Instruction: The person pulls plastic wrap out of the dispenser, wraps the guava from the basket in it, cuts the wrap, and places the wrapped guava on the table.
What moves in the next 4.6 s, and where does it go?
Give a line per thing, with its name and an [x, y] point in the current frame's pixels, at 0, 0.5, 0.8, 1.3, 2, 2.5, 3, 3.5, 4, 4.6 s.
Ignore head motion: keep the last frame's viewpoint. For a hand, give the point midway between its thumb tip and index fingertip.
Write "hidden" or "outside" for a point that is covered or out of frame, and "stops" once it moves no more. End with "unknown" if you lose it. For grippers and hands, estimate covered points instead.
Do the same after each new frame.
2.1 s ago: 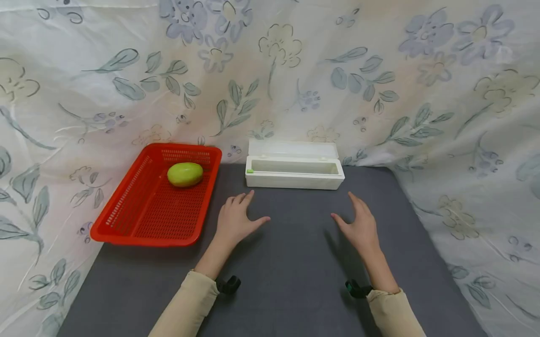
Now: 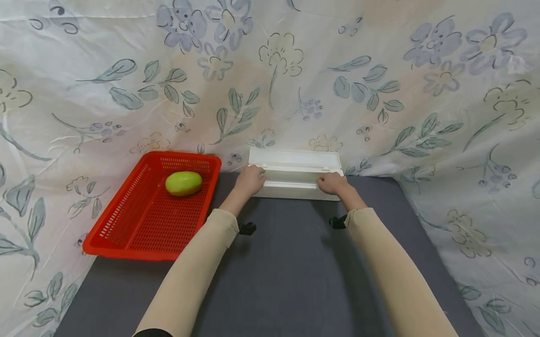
clear plastic wrap sheet: hidden [292, 183] [292, 184] [294, 183] [295, 181] [295, 182] [296, 183] [304, 177] [296, 177] [296, 177]
left hand: [267, 175] [270, 175] [273, 177] [275, 176] [280, 178] [278, 182] [284, 181] [298, 180] [277, 180] [275, 179]

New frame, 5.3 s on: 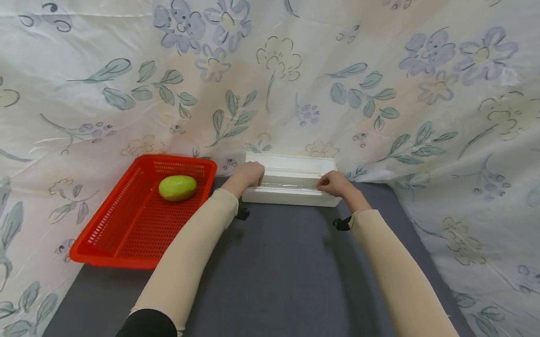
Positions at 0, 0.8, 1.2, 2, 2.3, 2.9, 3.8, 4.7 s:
clear plastic wrap sheet: [291, 184] [289, 183] [290, 183] [291, 182] [292, 182] [293, 176] [294, 169] [296, 162]
left hand: [258, 185] [257, 179] [257, 178] [255, 176] [255, 174] [255, 162] [256, 150] [257, 135]
right hand: [320, 189] [327, 189] [329, 189] [331, 183] [333, 181] [338, 169] [342, 157] [350, 142]

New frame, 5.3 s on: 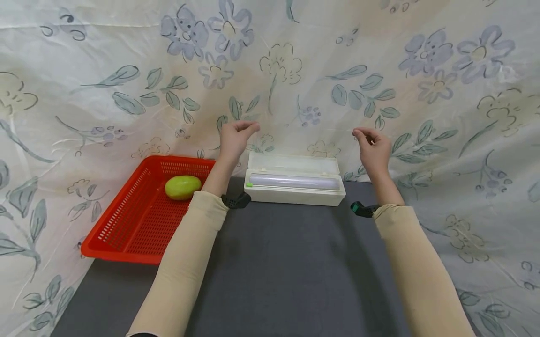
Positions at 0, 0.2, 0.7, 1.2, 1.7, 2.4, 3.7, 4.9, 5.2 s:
clear plastic wrap sheet: [300, 155] [300, 154] [301, 149] [303, 146] [303, 143] [305, 158] [304, 218] [298, 237] [297, 235]
left hand: [260, 124] [261, 121] [261, 111] [261, 102] [261, 95] [259, 125] [251, 229] [255, 276] [254, 269]
right hand: [358, 129] [360, 126] [364, 115] [369, 106] [374, 99] [377, 132] [378, 241] [346, 279] [343, 271]

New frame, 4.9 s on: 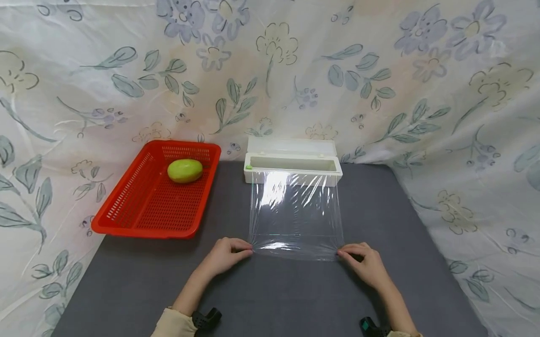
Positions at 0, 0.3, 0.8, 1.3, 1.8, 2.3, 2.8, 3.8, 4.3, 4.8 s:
left hand: [254, 251] [253, 246] [255, 255] [254, 249] [235, 222] [212, 197] [193, 174] [186, 159] [181, 162] [182, 169]

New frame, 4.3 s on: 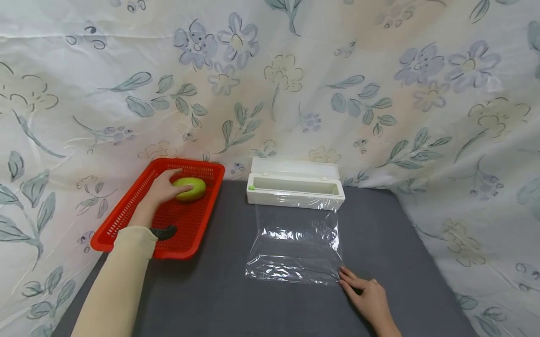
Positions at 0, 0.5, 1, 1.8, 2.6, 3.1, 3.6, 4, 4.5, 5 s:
green guava: [189, 189] [191, 189] [189, 190] [191, 185] [187, 176] [191, 174] [199, 178] [208, 185] [221, 194] [240, 208]
left hand: [187, 178] [187, 185] [187, 189] [191, 187] [186, 176] [189, 174] [197, 178] [206, 185] [219, 195] [238, 209]

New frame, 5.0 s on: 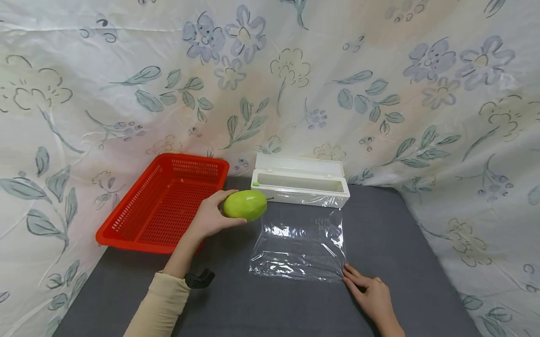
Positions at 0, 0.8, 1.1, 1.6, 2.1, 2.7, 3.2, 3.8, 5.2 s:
green guava: [245, 205] [285, 222] [298, 227] [307, 232] stops
left hand: [243, 206] [285, 224] [298, 227] [306, 231] [306, 232] [296, 231] [264, 255] [259, 272] [259, 256]
right hand: [346, 277] [346, 277] [346, 277] [346, 277] [347, 277] [347, 277] [347, 277] [349, 275] [359, 270]

